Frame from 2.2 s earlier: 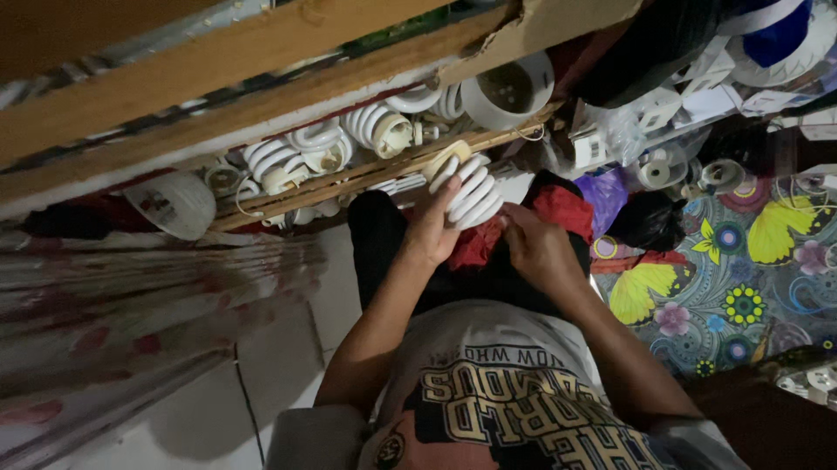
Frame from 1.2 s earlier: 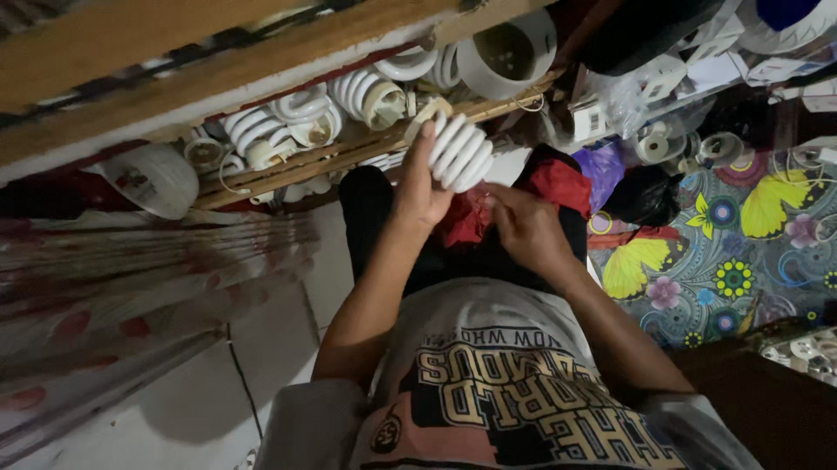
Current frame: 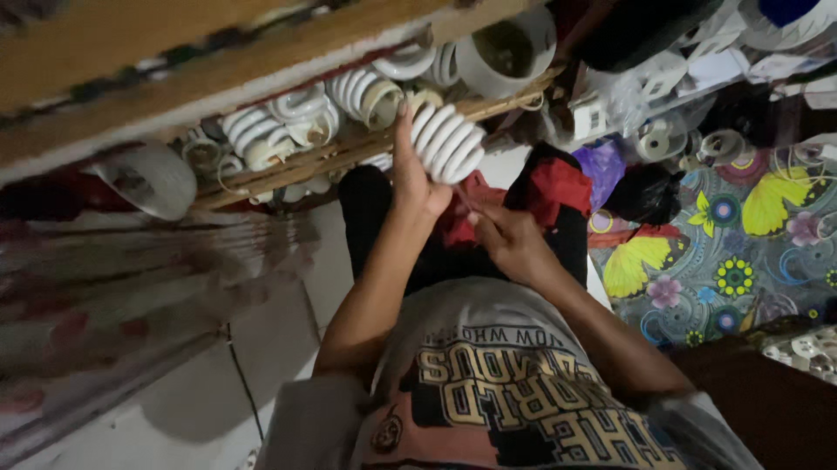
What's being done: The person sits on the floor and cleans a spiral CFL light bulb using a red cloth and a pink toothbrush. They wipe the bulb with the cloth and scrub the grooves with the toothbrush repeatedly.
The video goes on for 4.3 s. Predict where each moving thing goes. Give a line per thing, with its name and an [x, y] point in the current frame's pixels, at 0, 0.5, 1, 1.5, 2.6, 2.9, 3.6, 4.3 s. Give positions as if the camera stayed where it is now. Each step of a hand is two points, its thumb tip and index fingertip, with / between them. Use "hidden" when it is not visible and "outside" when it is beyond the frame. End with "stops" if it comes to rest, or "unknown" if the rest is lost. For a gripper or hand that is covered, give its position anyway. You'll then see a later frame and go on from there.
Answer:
white spiral CFL bulb: [443, 140] [460, 150] [437, 142] [455, 154] [456, 152] [455, 154] [461, 154] [456, 149]
pink toothbrush: [467, 204] [490, 188] [497, 189] [492, 185] [486, 192] [481, 202] [484, 199] [491, 187]
left hand: [407, 114]/[432, 119] [433, 118]/[453, 122] [397, 101]/[431, 112] [431, 114]/[454, 121] [434, 116]/[461, 121] [433, 118]/[458, 122] [443, 124]/[462, 128] [434, 119]/[460, 118]
right hand: [477, 219]/[461, 210] [493, 197]/[486, 189] [512, 212]/[506, 202] [496, 192]/[488, 186] [486, 205]/[485, 200] [473, 204]/[468, 196] [490, 200]/[481, 193] [491, 190]/[483, 187]

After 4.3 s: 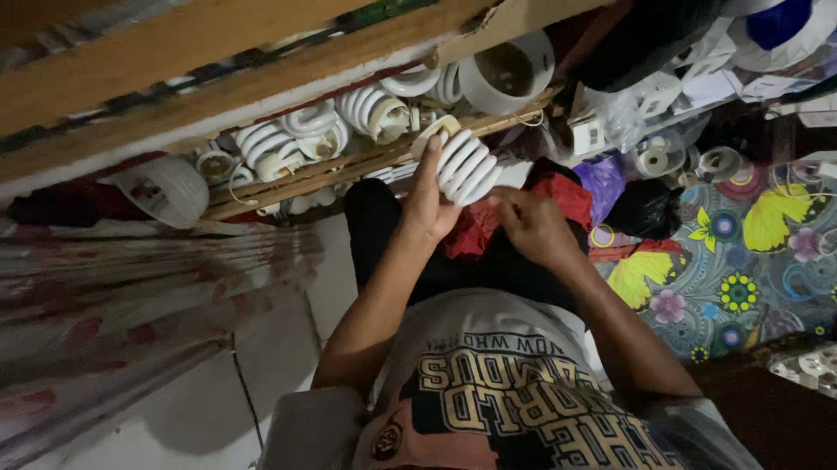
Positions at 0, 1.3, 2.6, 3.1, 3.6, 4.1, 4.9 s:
white spiral CFL bulb: [460, 163] [456, 161] [449, 149] [451, 150] [462, 156] [465, 171] [465, 163]
pink toothbrush: [494, 200] [476, 213] [465, 205] [497, 196] [490, 198] [492, 207] [502, 186]
left hand: [439, 134]/[464, 134] [438, 141]/[455, 131] [429, 121]/[441, 120] [428, 121]/[447, 125] [447, 128]/[461, 130] [449, 133]/[462, 145] [447, 123]/[459, 137]
right hand: [494, 203]/[486, 200] [473, 217]/[463, 215] [469, 218]/[461, 211] [506, 208]/[496, 200] [499, 201]/[490, 189] [493, 211]/[487, 204] [505, 190]/[501, 180]

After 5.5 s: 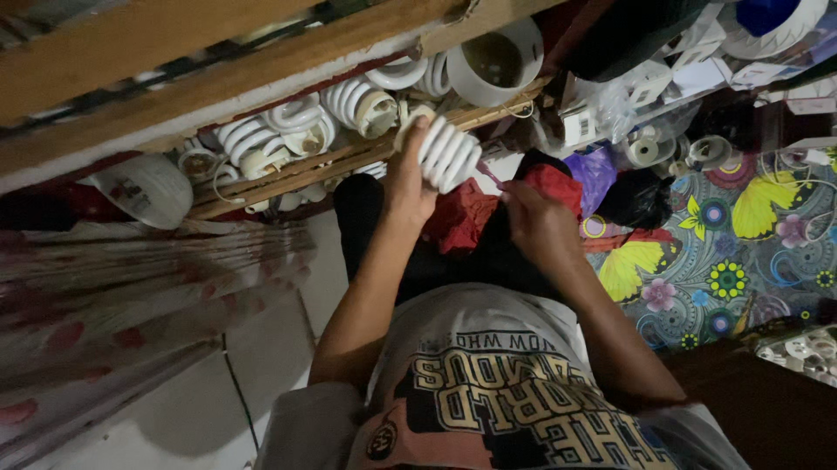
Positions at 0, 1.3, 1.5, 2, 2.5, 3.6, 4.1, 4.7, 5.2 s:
white spiral CFL bulb: [442, 150] [460, 124] [460, 127] [452, 123] [473, 132] [457, 143] [466, 142] [466, 154] [460, 152]
pink toothbrush: [496, 180] [528, 63] [536, 71] [525, 100] [506, 179] [493, 184] [490, 191] [507, 182] [482, 212]
left hand: [424, 117]/[432, 131] [451, 87]/[449, 93] [443, 90]/[447, 95] [425, 85]/[451, 95] [458, 94]/[475, 110] [426, 115]/[455, 107] [432, 107]/[460, 107] [430, 124]/[461, 114] [420, 118]/[468, 117]
right hand: [501, 198]/[499, 187] [526, 91]/[527, 77] [543, 95]/[545, 77] [542, 134]/[543, 125] [506, 188]/[506, 176] [509, 211]/[489, 182] [503, 220]/[487, 184] [521, 211]/[510, 177] [490, 234]/[484, 212]

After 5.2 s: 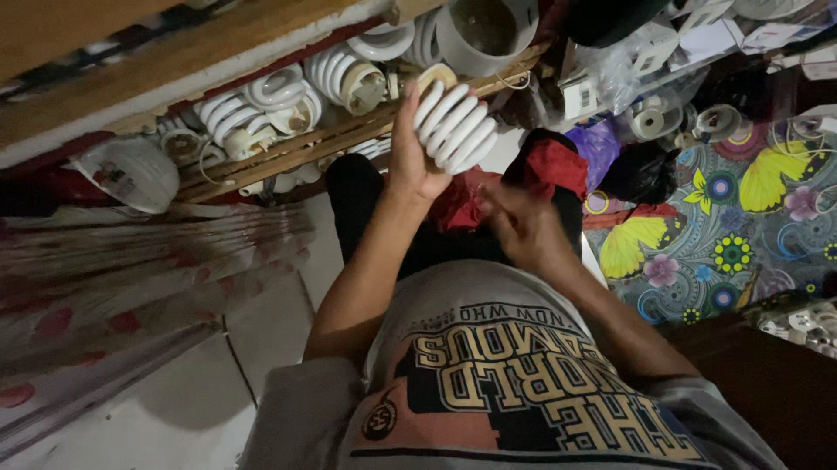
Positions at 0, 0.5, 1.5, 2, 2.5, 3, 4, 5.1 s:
white spiral CFL bulb: [452, 123] [461, 124] [464, 131] [451, 130] [435, 123] [449, 135] [454, 150] [454, 149]
pink toothbrush: [477, 187] [484, 173] [489, 176] [463, 185] [492, 183] [494, 161] [489, 181] [487, 184]
left hand: [409, 87]/[461, 85] [430, 74]/[460, 82] [426, 96]/[452, 93] [414, 93]/[455, 99] [390, 84]/[435, 87] [424, 94]/[448, 103] [430, 111]/[457, 120] [424, 117]/[449, 124]
right hand: [486, 209]/[479, 187] [489, 192]/[478, 167] [497, 191]/[491, 163] [480, 212]/[468, 186] [515, 216]/[508, 193] [510, 180]/[498, 157] [495, 189]/[485, 168] [493, 196]/[483, 178]

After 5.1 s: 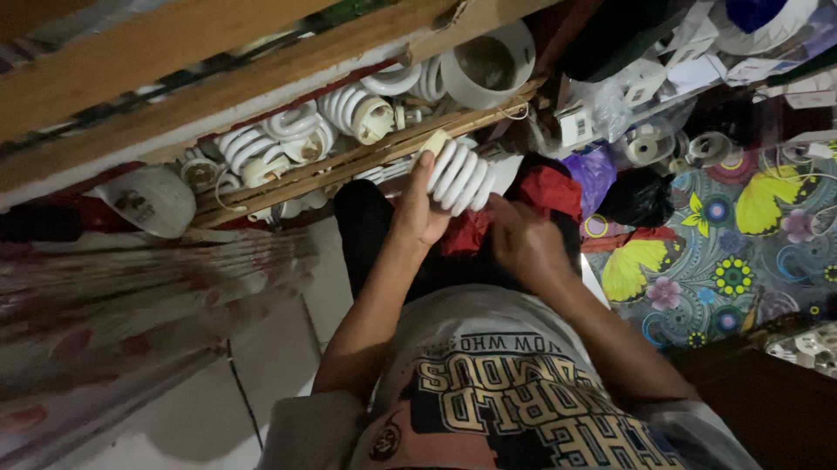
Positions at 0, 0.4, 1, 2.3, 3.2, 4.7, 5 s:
white spiral CFL bulb: [458, 174] [462, 175] [453, 177] [432, 160] [446, 163] [456, 170] [458, 169]
pink toothbrush: [489, 206] [492, 212] [474, 219] [486, 213] [466, 214] [470, 220] [478, 213]
left hand: [429, 144]/[452, 151] [438, 146]/[458, 156] [437, 152]/[449, 151] [396, 132]/[425, 132] [421, 136]/[444, 136] [445, 139]/[471, 151] [443, 156]/[451, 148]
right hand: [495, 218]/[485, 201] [487, 219]/[480, 208] [477, 230]/[468, 213] [505, 239]/[496, 218] [476, 225]/[461, 214] [474, 228]/[462, 216] [479, 223]/[473, 203]

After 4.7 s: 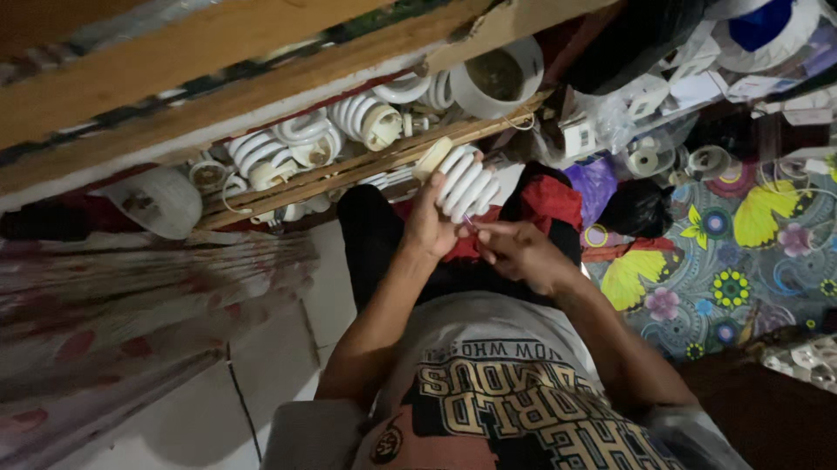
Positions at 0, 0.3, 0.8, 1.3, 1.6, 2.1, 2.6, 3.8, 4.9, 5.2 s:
white spiral CFL bulb: [460, 179] [462, 178] [461, 181] [435, 171] [450, 177] [458, 185] [456, 187] [459, 195] [463, 203] [461, 202]
pink toothbrush: [472, 228] [481, 221] [474, 229] [478, 222] [484, 220] [493, 210] [483, 218] [495, 190] [480, 202] [477, 203]
left hand: [450, 149]/[475, 161] [448, 165]/[455, 158] [439, 159]/[451, 158] [402, 140]/[427, 141] [419, 139]/[444, 144] [434, 154]/[453, 155] [434, 154]/[448, 159] [438, 161]/[444, 169] [443, 164]/[460, 183] [432, 161]/[448, 186]
right hand: [477, 236]/[464, 225] [481, 232]/[475, 211] [481, 235]/[466, 226] [499, 240]/[492, 227] [492, 233]/[488, 222] [491, 218]/[481, 202] [487, 234]/[478, 222] [501, 205]/[503, 198] [499, 222]/[503, 225] [493, 222]/[499, 221]

